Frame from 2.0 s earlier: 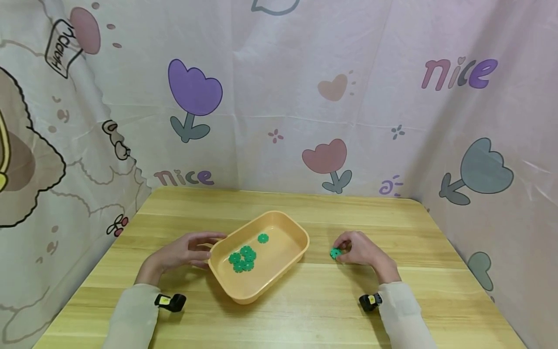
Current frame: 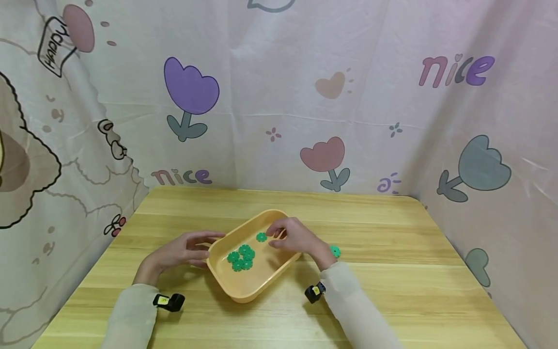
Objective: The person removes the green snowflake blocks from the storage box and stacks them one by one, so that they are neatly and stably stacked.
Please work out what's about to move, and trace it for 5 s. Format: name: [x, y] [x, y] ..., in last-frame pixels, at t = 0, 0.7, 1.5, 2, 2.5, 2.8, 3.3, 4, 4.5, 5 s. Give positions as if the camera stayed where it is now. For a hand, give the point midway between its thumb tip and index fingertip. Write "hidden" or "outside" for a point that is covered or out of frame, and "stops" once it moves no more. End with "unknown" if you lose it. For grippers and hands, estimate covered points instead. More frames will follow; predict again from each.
green snowflake block: [249, 254] [249, 254] [247, 255] [248, 254] [250, 254] [256, 250] [272, 243] [298, 236] [318, 236] [331, 240]
right hand: [262, 241] [245, 253] [242, 258] [244, 258] [245, 259] [251, 254] [266, 246] [295, 239] [316, 241] [329, 244]

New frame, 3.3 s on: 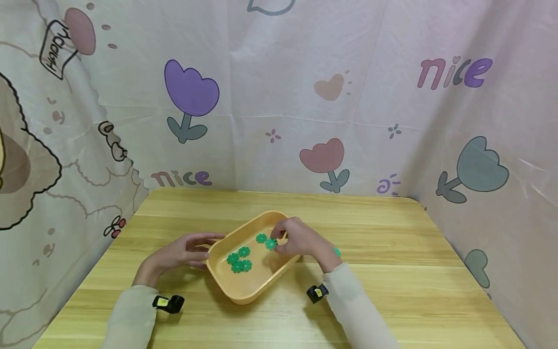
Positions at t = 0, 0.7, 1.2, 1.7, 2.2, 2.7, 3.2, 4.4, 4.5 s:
green snowflake block: [271, 244] [297, 237] [318, 237] [331, 241] [333, 243] [334, 248] stops
right hand: [266, 247] [294, 240] [316, 242] [329, 245] [331, 248] [332, 253] stops

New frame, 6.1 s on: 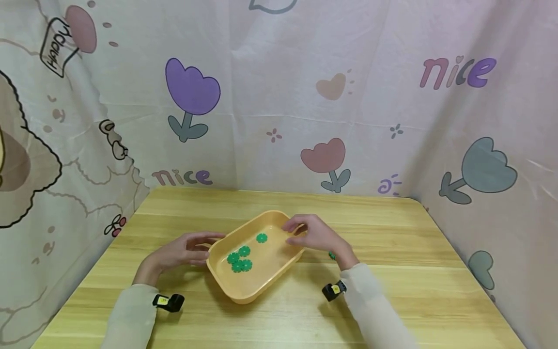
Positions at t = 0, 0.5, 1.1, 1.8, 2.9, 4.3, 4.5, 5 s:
green snowflake block: [262, 238] [262, 238] [261, 244] [261, 247] [260, 251] [262, 250] [261, 250] [266, 244]
right hand: [279, 239] [256, 241] [257, 246] [256, 249] [256, 250] [257, 255] [256, 255] [260, 248]

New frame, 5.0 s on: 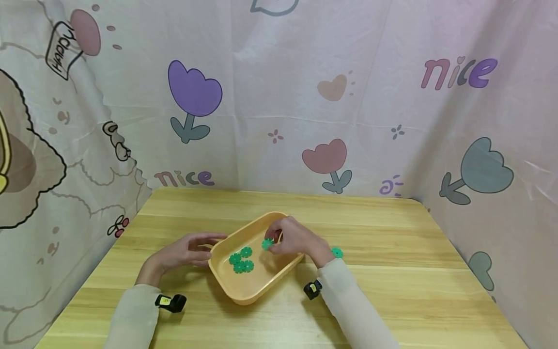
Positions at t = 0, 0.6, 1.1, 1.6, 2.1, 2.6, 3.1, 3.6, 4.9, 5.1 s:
green snowflake block: [268, 244] [290, 240] [313, 240] [327, 243] [335, 247] [337, 251] stops
right hand: [261, 249] [285, 244] [307, 244] [322, 248] [330, 252] stops

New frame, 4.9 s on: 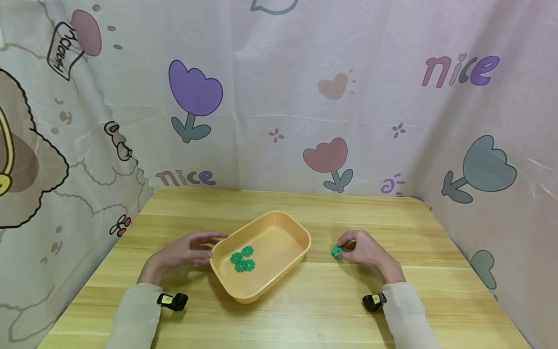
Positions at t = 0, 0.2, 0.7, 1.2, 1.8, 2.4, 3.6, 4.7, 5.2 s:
green snowflake block: [248, 265] [248, 265] [248, 265] [248, 265] [248, 265] [249, 264] [262, 252] [305, 239] [321, 240]
right hand: [333, 255] [333, 254] [323, 244] [287, 242] [249, 259] [241, 269] [257, 256] [302, 245] [318, 246]

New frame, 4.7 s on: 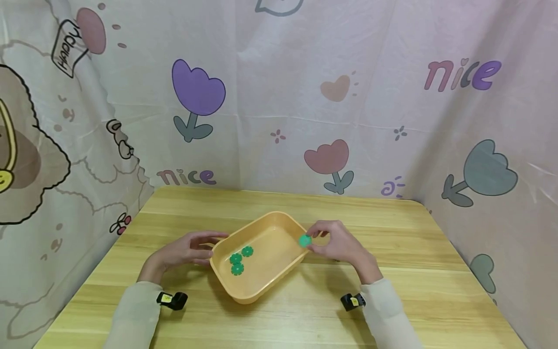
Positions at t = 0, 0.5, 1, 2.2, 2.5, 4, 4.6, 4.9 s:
green snowflake block: [305, 240] [322, 241] [331, 244] [337, 252] stops
right hand: [302, 246] [318, 247] [328, 250] [335, 256] [335, 256] [333, 254] [316, 242] [299, 237]

